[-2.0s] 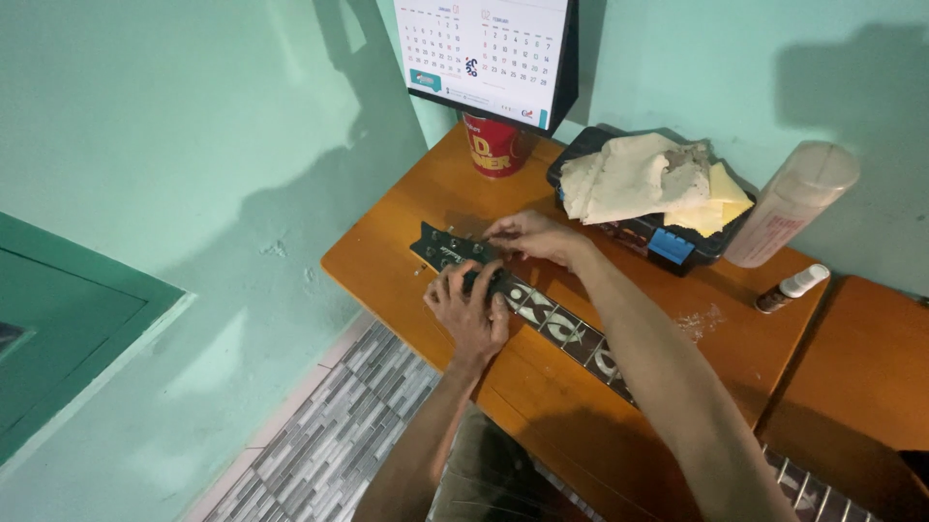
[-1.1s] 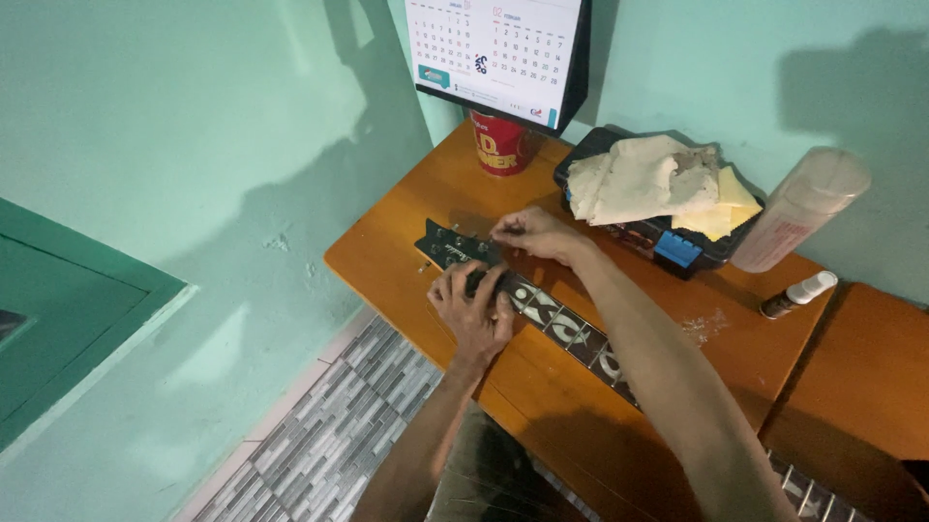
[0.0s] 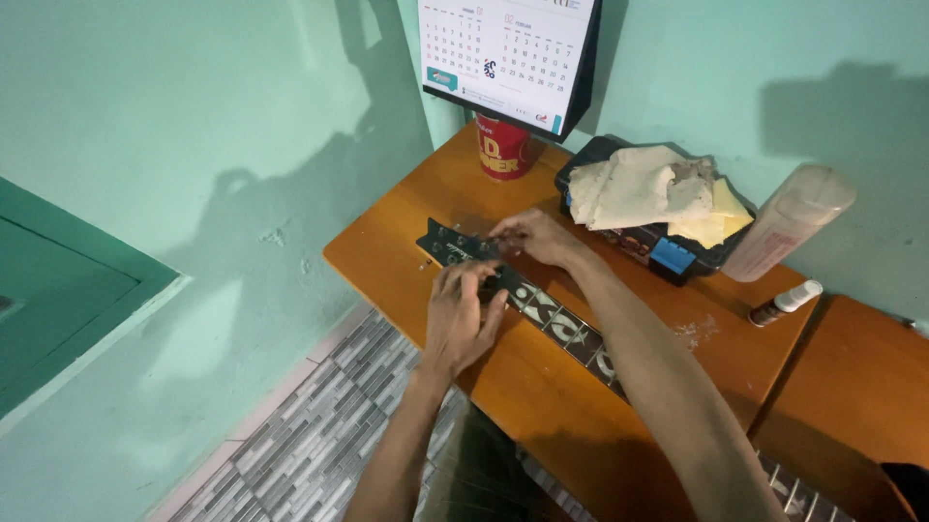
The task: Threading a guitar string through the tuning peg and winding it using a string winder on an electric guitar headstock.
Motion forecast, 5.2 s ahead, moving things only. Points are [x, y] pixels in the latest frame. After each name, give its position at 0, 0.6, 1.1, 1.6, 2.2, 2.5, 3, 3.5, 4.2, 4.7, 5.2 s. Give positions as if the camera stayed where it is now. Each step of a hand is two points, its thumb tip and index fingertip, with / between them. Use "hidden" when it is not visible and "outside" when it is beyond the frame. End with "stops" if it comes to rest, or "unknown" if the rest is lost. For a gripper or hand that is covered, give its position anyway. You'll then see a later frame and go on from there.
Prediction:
thin steel guitar string: [499, 265] [497, 262] [499, 249] [500, 245] [497, 237] [494, 251] [502, 265] [495, 259] [493, 265] [497, 269] [499, 270]
left hand: [508, 292]/[490, 278] [502, 303]/[493, 283] [488, 260]/[501, 258] [484, 256]/[492, 258] [503, 241]/[485, 240] [456, 268]/[463, 247] [453, 273]/[468, 253] [448, 276]/[468, 260] [477, 291]/[476, 286] stops
right hand: [508, 247]/[491, 237] [493, 242]/[485, 235] [493, 243]/[490, 247] [507, 249]/[500, 253] [500, 254]/[490, 235] [499, 233]/[510, 245] [513, 267]/[523, 272] [523, 243]/[517, 237] [503, 251]/[483, 246] [485, 237]/[501, 248] [498, 243]/[489, 241]

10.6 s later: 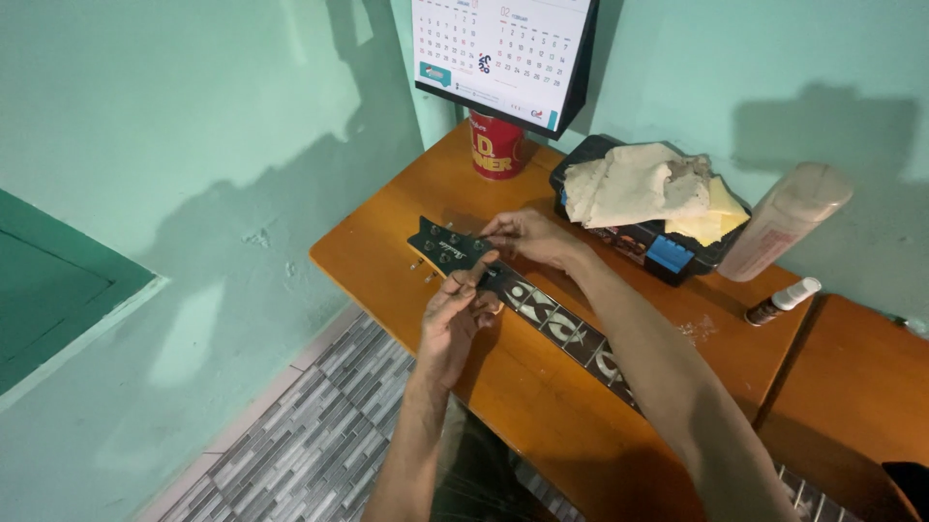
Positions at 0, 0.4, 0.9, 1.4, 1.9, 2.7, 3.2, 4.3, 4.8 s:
left hand: [473, 286]/[474, 284] [475, 290]/[475, 287] [476, 288]/[476, 287] [455, 283]/[462, 268] [463, 286]/[490, 257] [464, 284]/[497, 258] stops
right hand: [487, 242]/[481, 238] [482, 228]/[506, 252] [492, 232]/[492, 248] [491, 244]/[482, 231] [482, 232]/[495, 255] [494, 246]/[488, 250] [503, 249]/[479, 234] [494, 238]/[499, 253] [486, 241]/[481, 238]

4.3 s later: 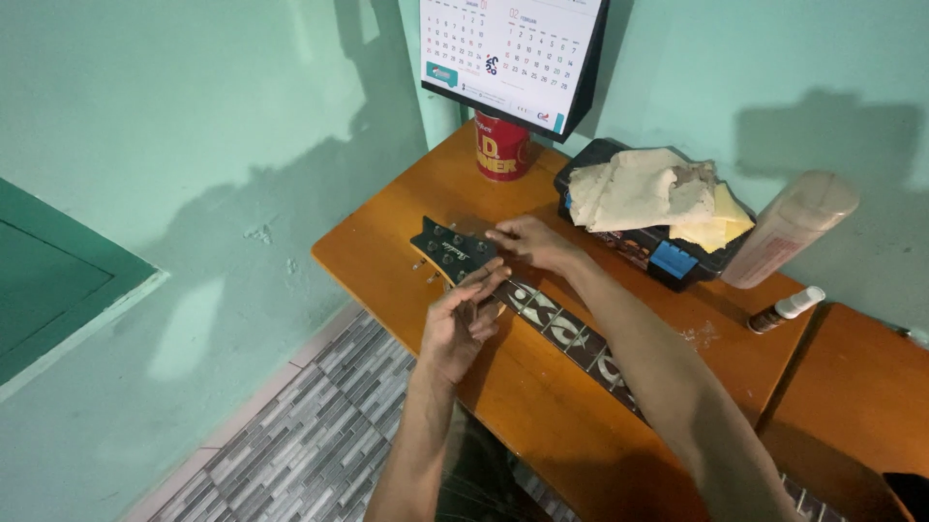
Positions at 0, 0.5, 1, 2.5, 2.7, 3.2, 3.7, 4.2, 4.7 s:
right hand: [495, 239]/[500, 253] [488, 242]/[482, 238] [486, 239]/[493, 250] [490, 232]/[493, 251] [487, 235]/[498, 253] [489, 234]/[493, 249] [495, 237]/[489, 234] [483, 237]/[488, 249] [497, 246]/[488, 238]

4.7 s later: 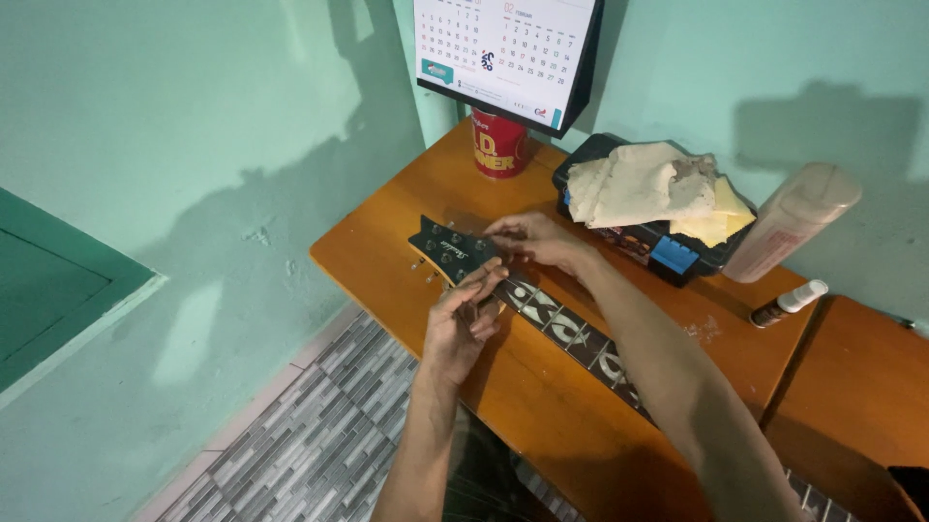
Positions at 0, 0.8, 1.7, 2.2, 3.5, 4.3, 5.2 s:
right hand: [496, 243]/[487, 235] [489, 242]/[477, 225] [495, 246]/[483, 231] [487, 231]/[496, 247] [496, 239]/[487, 229] [480, 227]/[492, 250] [475, 230]/[487, 247]

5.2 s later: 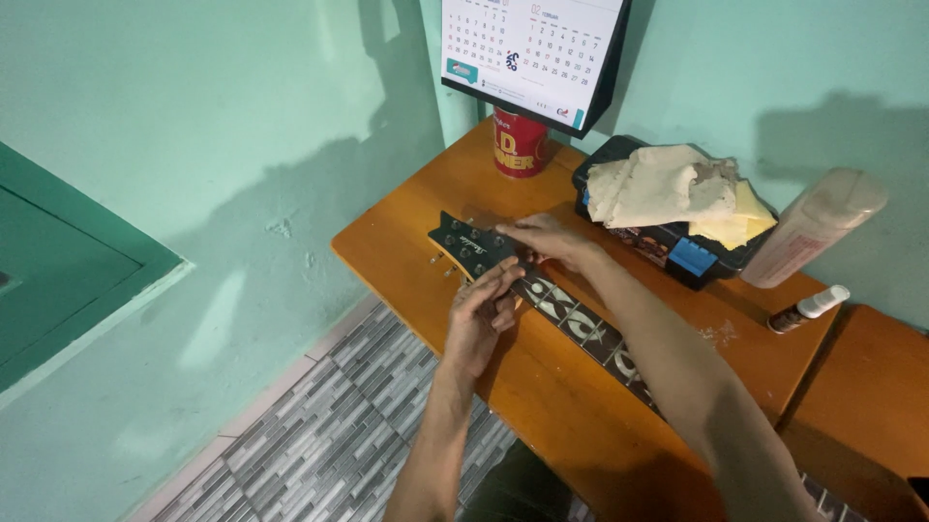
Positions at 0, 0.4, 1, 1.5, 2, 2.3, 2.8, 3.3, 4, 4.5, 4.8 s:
right hand: [493, 228]/[503, 245] [511, 236]/[503, 233] [509, 238]/[501, 233] [499, 233]/[509, 244] [514, 239]/[507, 234] [501, 229]/[505, 241] [511, 237]/[502, 232] [501, 234]/[510, 246] [503, 232]/[511, 245] [513, 239]/[502, 233] [496, 235]/[504, 250]

